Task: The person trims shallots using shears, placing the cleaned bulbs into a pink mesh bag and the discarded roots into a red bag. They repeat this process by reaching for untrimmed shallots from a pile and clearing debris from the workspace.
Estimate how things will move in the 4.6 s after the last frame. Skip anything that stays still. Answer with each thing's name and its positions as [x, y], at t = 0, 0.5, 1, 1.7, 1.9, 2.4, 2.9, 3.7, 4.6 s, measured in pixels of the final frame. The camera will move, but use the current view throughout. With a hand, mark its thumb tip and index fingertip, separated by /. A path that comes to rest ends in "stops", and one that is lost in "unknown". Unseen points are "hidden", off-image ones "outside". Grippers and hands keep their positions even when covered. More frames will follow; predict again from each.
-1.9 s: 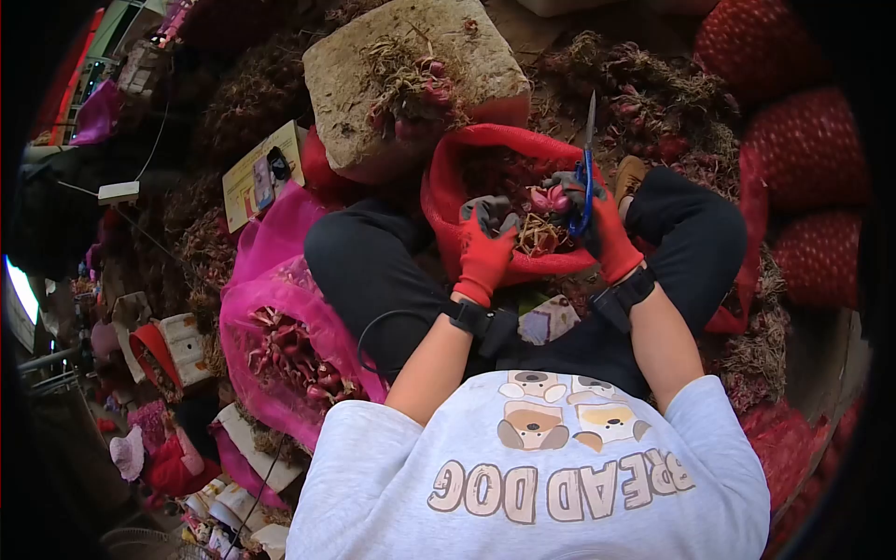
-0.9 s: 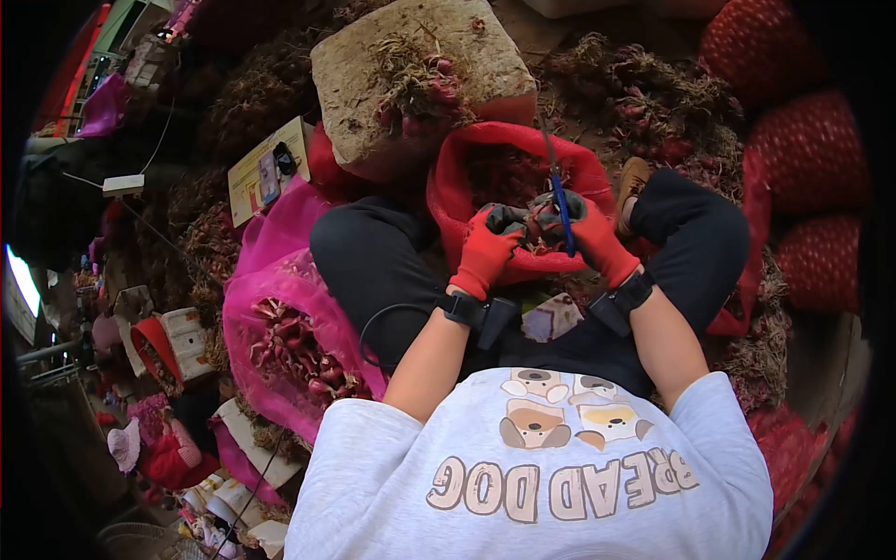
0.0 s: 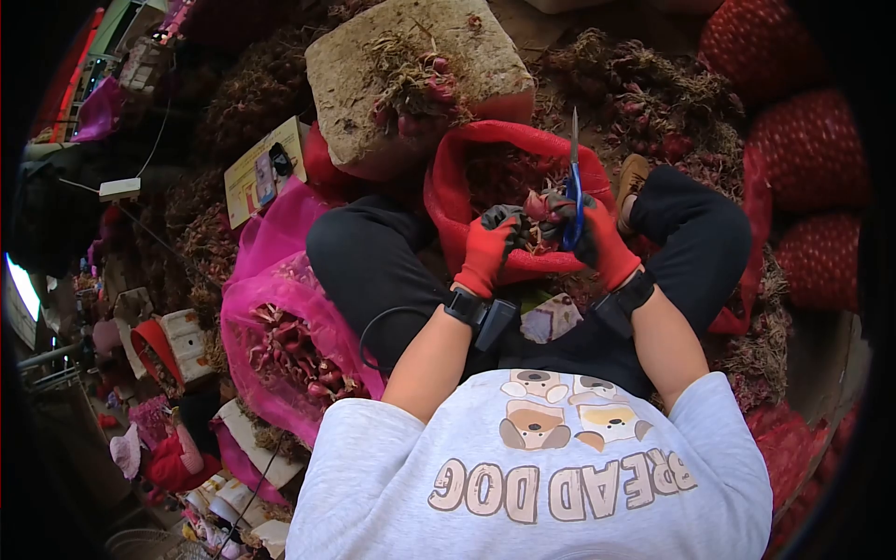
blue-handled shears: [574, 171] [563, 180] [543, 190] [545, 186] [549, 188] [554, 188] [556, 189] [562, 187] [555, 187]
small shallot cluster: [539, 207] [545, 224] [525, 217] [529, 227] [522, 216] [539, 226] stops
left hand: [513, 218]/[518, 215] [516, 233]/[520, 224] [521, 232]/[521, 226] [525, 234]/[529, 233] [516, 217]/[521, 212] [528, 246]/[532, 245] [515, 218]/[512, 216] [517, 222]/[519, 215] [520, 226]/[519, 227]
right hand: [565, 204]/[551, 196] [564, 209]/[551, 211] [542, 216]/[545, 193] [543, 213]/[535, 211] [542, 219]/[537, 213] [553, 230]/[539, 222] [554, 213]/[539, 214] [561, 212]/[551, 221] [547, 221]/[540, 213]

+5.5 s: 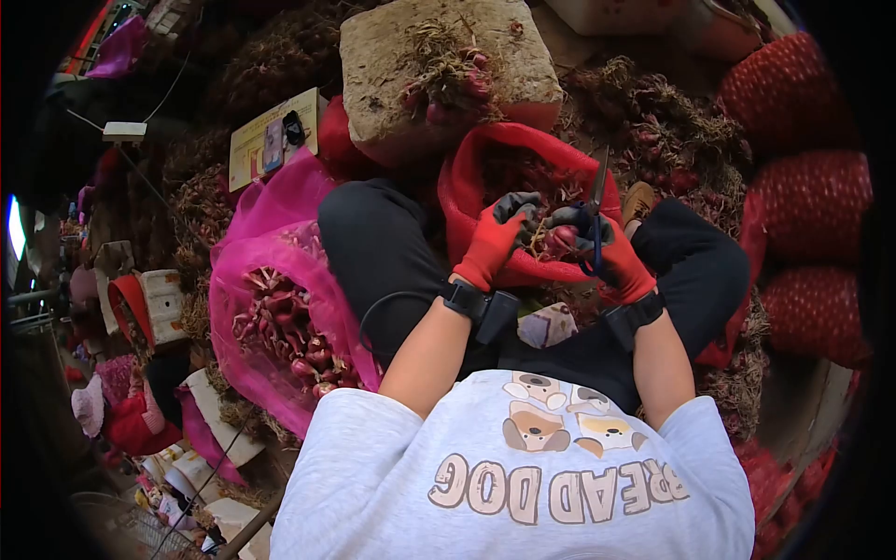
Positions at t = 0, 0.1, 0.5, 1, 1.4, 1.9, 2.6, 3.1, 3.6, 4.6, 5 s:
blue-handled shears: [595, 210] [594, 209] [586, 210] [587, 213] [575, 211] [562, 203] [590, 202] [581, 199] [597, 191] [590, 180] [590, 181]
small shallot cluster: [561, 237] [562, 234] [565, 229] [561, 233] [559, 226] [554, 229] [555, 236] [544, 232] [537, 212] hidden hidden
pink mesh bag of shallots: [281, 308] [281, 308] [281, 308] [281, 308] [281, 308] [281, 308] [281, 308] [281, 308] [281, 308] [281, 308] [304, 319]
left hand: [529, 213]/[536, 203] [531, 211]/[540, 199] [548, 243]/[551, 225] [539, 236]/[542, 240] [551, 240]/[558, 218] [546, 228]/[550, 223] [543, 244]/[546, 227] [535, 219]/[553, 222] [520, 190]/[552, 200] [224, 334]/[226, 317] [265, 378]/[250, 384]
right hand: [571, 235]/[559, 221] [570, 233]/[560, 217] [570, 231]/[564, 219] [580, 241]/[562, 227] [565, 235]/[564, 216] [568, 236]/[570, 211] [578, 226]/[571, 207] [576, 225]/[566, 206] [587, 217]/[575, 189] [582, 206]/[570, 185] [582, 209]/[569, 190]

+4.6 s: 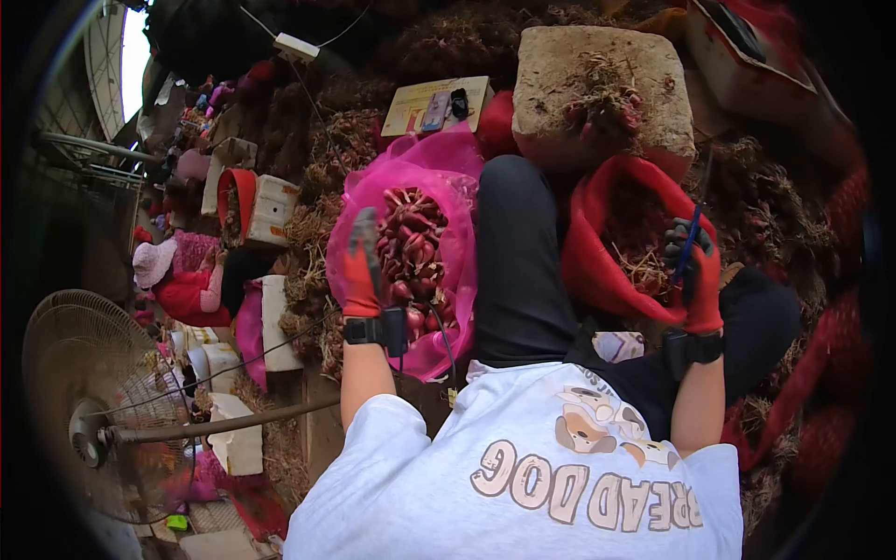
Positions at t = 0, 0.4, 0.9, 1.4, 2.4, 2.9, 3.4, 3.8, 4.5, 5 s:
blue-handled shears: [696, 218] [696, 219] [695, 218] [692, 220] [687, 219] [716, 204] [692, 171] [625, 129] [597, 115] [595, 108]
pink mesh bag of shallots: [409, 252] [412, 261] [404, 256] [407, 260] [436, 244] [398, 219] stops
shallot cluster with dry stalks: hidden hidden hidden hidden hidden hidden [590, 120] [580, 86] [561, 89] [561, 93]
left hand: [348, 230]/[353, 222] [356, 291]/[337, 292] [329, 275]/[317, 265] [456, 352]/[437, 321] [508, 272]/[506, 251] [521, 94]/[519, 88] [597, 133]/[591, 129] [581, 92]/[580, 85] [558, 98]/[563, 90] [557, 95]/[563, 95]
right hand: [685, 236]/[680, 218] [684, 240]/[678, 223] [687, 242]/[681, 225] [680, 245]/[675, 230] [678, 248]/[674, 232] [710, 214]/[702, 207] [694, 197]/[698, 188] [631, 146]/[634, 160] [602, 126]/[597, 140] [598, 119]/[604, 136]

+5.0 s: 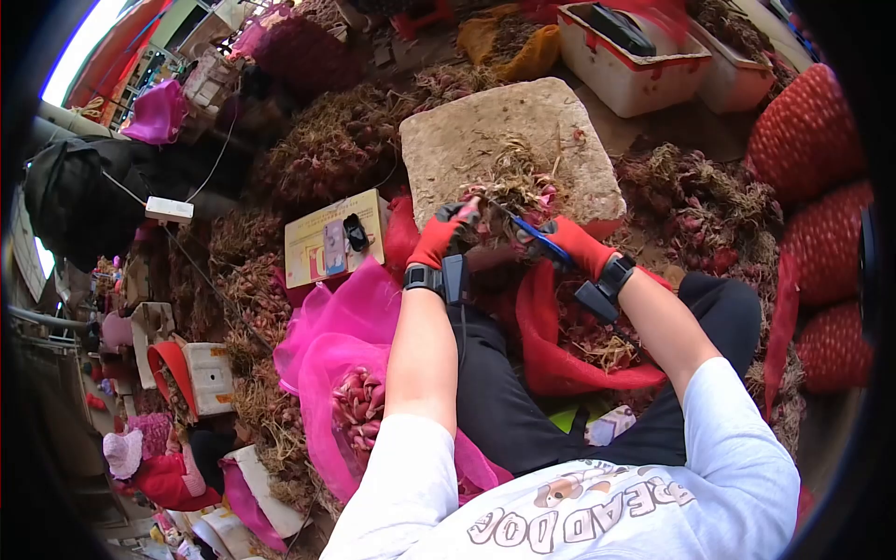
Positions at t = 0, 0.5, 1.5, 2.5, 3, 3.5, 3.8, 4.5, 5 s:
blue-handled shears: [519, 223] [522, 247] [520, 250] [675, 290] [670, 310] [643, 314] [647, 306] [652, 304] [637, 307]
shallot cluster with dry stalks: [470, 206] [460, 213] [461, 212] [646, 299] [647, 329] [624, 326] [629, 319] [631, 326] [621, 338]
left hand: [467, 211]/[472, 207] [447, 226]/[449, 210] [445, 233]/[446, 207] [636, 336]/[647, 315] [634, 351]/[637, 319] [620, 345]/[617, 329] [612, 350]/[612, 332] [602, 331]/[604, 316] [606, 354]/[610, 345]
right hand: [527, 238]/[537, 250] [532, 259]/[533, 281] [518, 263]/[547, 286] [668, 324]/[653, 311] [661, 331]/[650, 323] [645, 334]/[649, 320] [645, 328]/[649, 313] [649, 324]/[636, 318] [637, 333]/[627, 326]

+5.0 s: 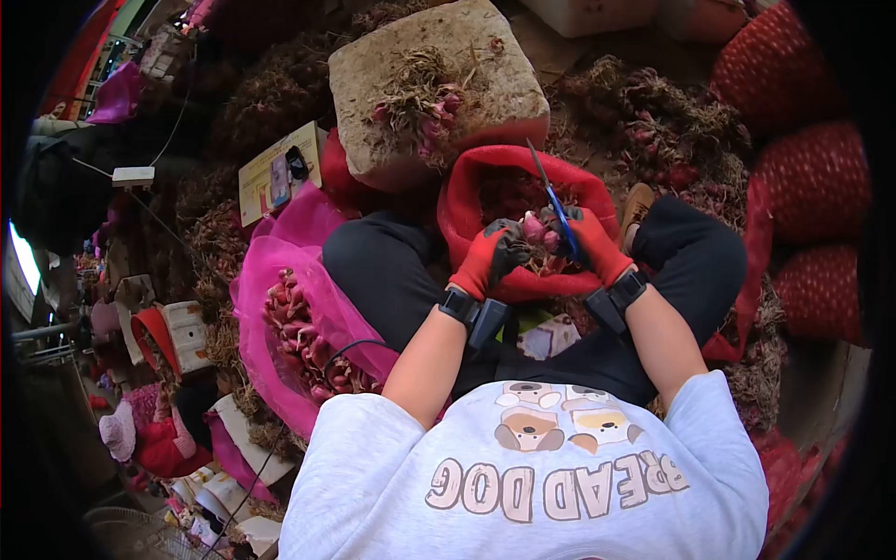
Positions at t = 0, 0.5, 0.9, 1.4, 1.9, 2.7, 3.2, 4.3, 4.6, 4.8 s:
blue-handled shears: [552, 195] [546, 195] [574, 177] [604, 163] [500, 61] [561, 202] [566, 259] stops
shallot cluster with dry stalks: [538, 230] [529, 229] [530, 215] [509, 211] [505, 217] [538, 240] [509, 216] [504, 211] [510, 215] [510, 219]
shallot sprig with dry stem: hidden hidden [551, 197] [577, 185] [473, 81] [486, 80] stops
left hand: [525, 248]/[528, 238] [525, 231]/[531, 225] [513, 217]/[523, 197] [519, 219]/[510, 199] [493, 206]/[501, 197] [535, 235]/[539, 219] [493, 210]/[502, 205] [504, 223]/[500, 197] [511, 227]/[511, 202] [505, 226]/[512, 204]
right hand: [553, 221]/[543, 216] [540, 223]/[537, 214] [567, 199]/[556, 194] [586, 179]/[579, 173] [501, 80]/[496, 81] [555, 229]/[555, 218] [559, 295]/[583, 268] [557, 281]/[578, 275] [568, 280]/[588, 267] [574, 282]/[588, 267]

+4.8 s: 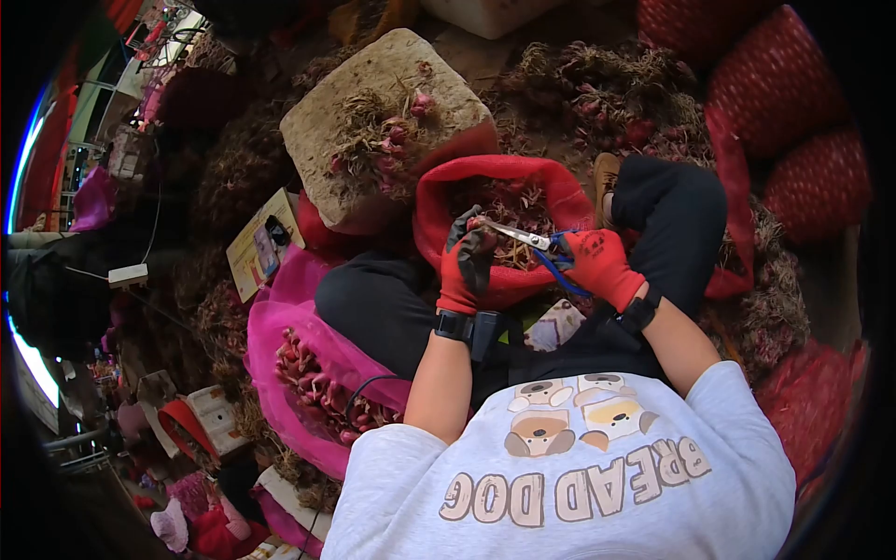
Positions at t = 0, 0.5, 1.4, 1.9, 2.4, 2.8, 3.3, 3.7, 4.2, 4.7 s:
blue-handled shears: [542, 244] [538, 250] [536, 247] [534, 218] [523, 205] [546, 199] [536, 175] [520, 190] [525, 196] [539, 180]
shallot cluster with dry stalks: [476, 224] [474, 217] [482, 221] [493, 233] [502, 236] [523, 220] [511, 215] [501, 221] [504, 230] [501, 221]
left hand: [473, 231]/[474, 210] [463, 229]/[462, 204] [471, 237]/[478, 208] [494, 235]/[496, 216] [505, 247]/[502, 225] [516, 247]/[514, 237] [486, 225]/[477, 204] [503, 239]/[507, 226] stops
right hand: [555, 264]/[565, 246] [543, 277]/[557, 263] [541, 270]/[554, 261] [536, 243]/[545, 251] [524, 228]/[517, 227] [542, 201]/[530, 205] [532, 197]/[523, 202] [521, 219]/[513, 215] [523, 225]/[517, 224] [534, 204]/[524, 206]

